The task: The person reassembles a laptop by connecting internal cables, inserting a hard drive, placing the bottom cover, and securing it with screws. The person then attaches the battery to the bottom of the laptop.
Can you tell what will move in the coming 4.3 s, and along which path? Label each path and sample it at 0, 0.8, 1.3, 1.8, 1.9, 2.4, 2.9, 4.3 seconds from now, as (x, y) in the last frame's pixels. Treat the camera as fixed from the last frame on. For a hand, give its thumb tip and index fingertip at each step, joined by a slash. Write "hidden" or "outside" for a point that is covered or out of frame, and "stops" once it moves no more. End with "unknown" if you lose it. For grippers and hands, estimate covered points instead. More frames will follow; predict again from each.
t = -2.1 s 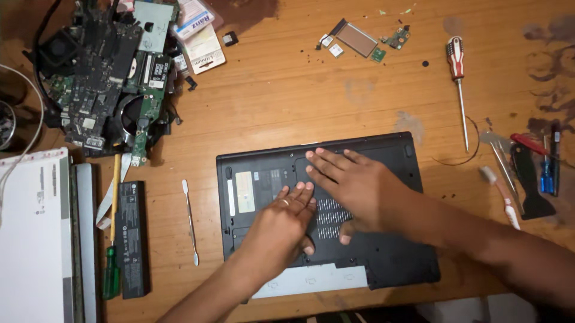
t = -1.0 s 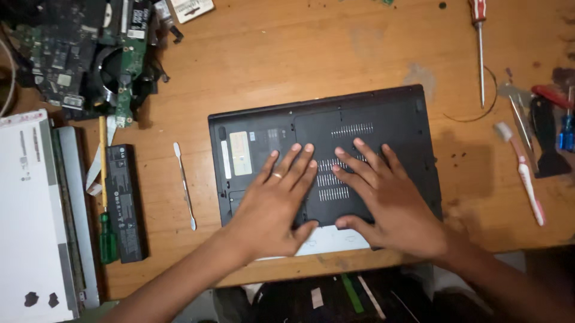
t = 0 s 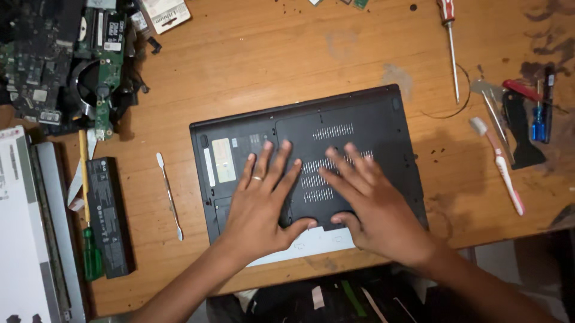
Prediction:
left hand: (315, 222)/(297, 160) (313, 223)/(298, 162) (313, 217)/(291, 158) (317, 217)/(294, 156) (318, 215)/(294, 156) (315, 217)/(293, 157) (317, 221)/(295, 161) (328, 258)/(334, 257)
right hand: (336, 219)/(327, 170) (336, 220)/(332, 173) (364, 237)/(353, 179) (392, 237)/(368, 192) (398, 231)/(382, 182) (385, 233)/(410, 180) (386, 231)/(408, 184) (365, 267)/(358, 257)

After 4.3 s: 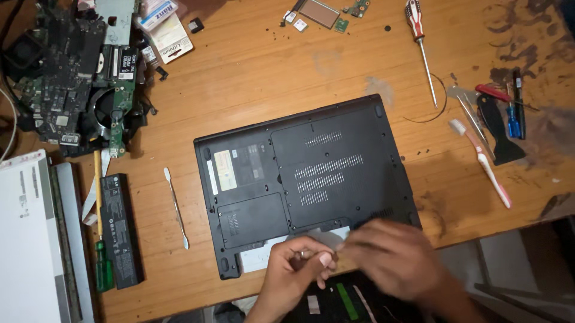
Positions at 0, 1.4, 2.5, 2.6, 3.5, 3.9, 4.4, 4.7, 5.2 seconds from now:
red and white flag-pattern screwdriver: (423, 50) (392, 208) (382, 179) (377, 174) (296, 187) (302, 187) (280, 196) (298, 195) (299, 203)
left hand: (326, 256)/(332, 255) (280, 241)/(287, 238) (290, 226)/(299, 218) (275, 221)/(281, 202) (284, 196)/(292, 188) (288, 198)/(295, 188) (295, 201)/(284, 189) (293, 199)/(289, 198) (293, 201)/(290, 200)
right hand: (360, 257)/(352, 247) (324, 223)/(331, 224) (326, 210)/(329, 210) (323, 201)/(320, 206) (292, 210)/(290, 198) (292, 210)/(292, 198) (292, 203)/(290, 197) (295, 209)/(294, 202) (294, 208)/(297, 202)

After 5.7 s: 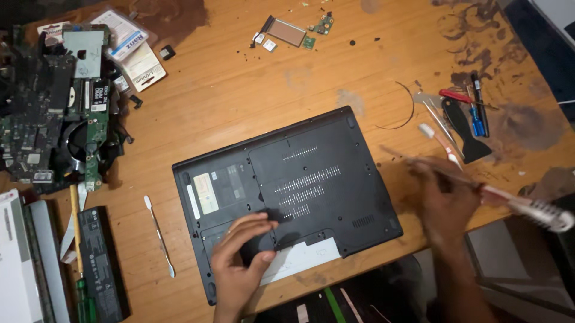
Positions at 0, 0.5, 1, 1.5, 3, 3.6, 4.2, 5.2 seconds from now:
red and white flag-pattern screwdriver: (481, 187) (501, 188) (419, 209) (416, 216) (426, 211) (451, 223) (445, 220) (376, 233)
left hand: (280, 249)/(270, 225) (276, 250)/(273, 236) (304, 229)/(304, 209) (301, 232)/(303, 224) (333, 230)/(325, 209) (333, 227)/(335, 222) (330, 229)/(336, 227) (358, 236)/(355, 222)
right hand: (420, 167)/(419, 162) (443, 169)/(445, 165) (361, 215)/(358, 212) (355, 224)/(351, 221) (373, 218)/(365, 213) (377, 221)/(376, 218) (378, 229)/(370, 226) (361, 239)/(355, 225)

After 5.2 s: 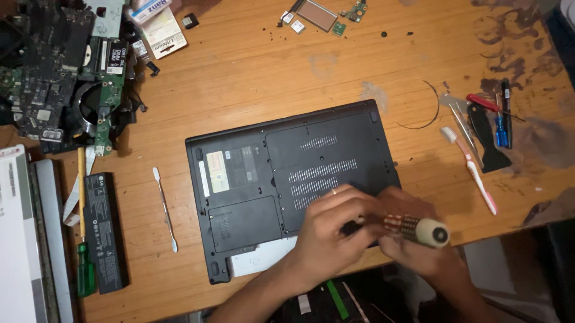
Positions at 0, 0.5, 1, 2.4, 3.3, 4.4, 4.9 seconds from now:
red and white flag-pattern screwdriver: (397, 226) (390, 218) (397, 219) (393, 237) (401, 232) (490, 180) (480, 219)
left hand: (380, 227)/(380, 212) (379, 223)/(381, 207) (370, 217)/(378, 212) (368, 227)/(383, 227) (379, 228)/(381, 221) (309, 216)/(312, 208) (335, 219)/(337, 202)
right hand: (377, 231)/(374, 216) (359, 221)/(364, 209) (360, 222)/(373, 212) (373, 236)/(376, 220) (371, 220)/(373, 221) (445, 163)/(444, 162) (408, 214)/(412, 213)

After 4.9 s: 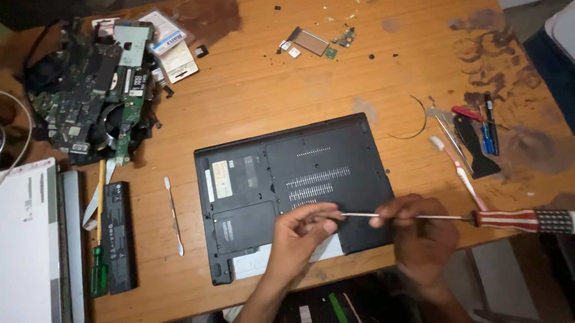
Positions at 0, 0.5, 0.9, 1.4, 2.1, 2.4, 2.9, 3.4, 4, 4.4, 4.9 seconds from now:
red and white flag-pattern screwdriver: (465, 218) (447, 213) (438, 211) (379, 148) (337, 147) (342, 150) (340, 153) (341, 163) (344, 152) (344, 154) (345, 147)
left hand: (333, 224)/(335, 209) (331, 225)/(330, 219) (320, 225)/(323, 220) (291, 209)/(285, 189) (320, 177)/(314, 162) (333, 158)/(334, 151) (328, 156)/(339, 145) (325, 166)/(338, 162) (332, 157)/(336, 155) (324, 162)/(330, 163) (323, 159)/(336, 156)
right hand: (400, 216)/(403, 216) (386, 214)/(388, 214) (375, 216)/(373, 216) (345, 159)/(342, 161) (326, 167)/(328, 159) (328, 172)/(335, 159) (329, 174)/(328, 161) (329, 177)/(331, 169) (329, 174)/(333, 157) (340, 172)/(333, 153) (334, 167)/(332, 157)

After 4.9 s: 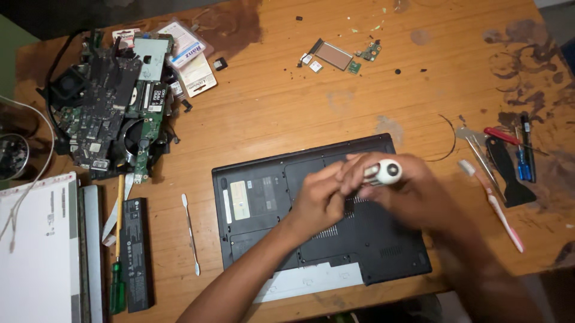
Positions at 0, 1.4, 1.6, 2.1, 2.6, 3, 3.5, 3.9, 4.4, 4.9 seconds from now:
red and white flag-pattern screwdriver: (369, 178) (375, 191) (374, 187) (381, 187) (454, 155) (417, 166) stops
black laptop battery: (137, 254) (137, 254) (137, 254) (137, 254) (137, 254) (135, 241) (144, 237) (279, 271) (297, 197) (290, 192)
left hand: (343, 183)/(357, 182) (351, 190)/(357, 188) (346, 187)/(355, 189) (352, 189)/(364, 184) (162, 242)/(138, 234) (152, 262)/(122, 255) (154, 260)/(127, 253) (261, 293)/(244, 261) (268, 217)/(264, 180) (261, 214)/(252, 189)
right hand: (356, 197)/(354, 186) (339, 194)/(351, 188) (363, 203)/(355, 186) (364, 196)/(370, 183) (444, 158)/(478, 124) (437, 161)/(459, 134) (424, 190)/(436, 185) (354, 273)/(354, 212) (332, 203)/(327, 174) (347, 198)/(337, 172)

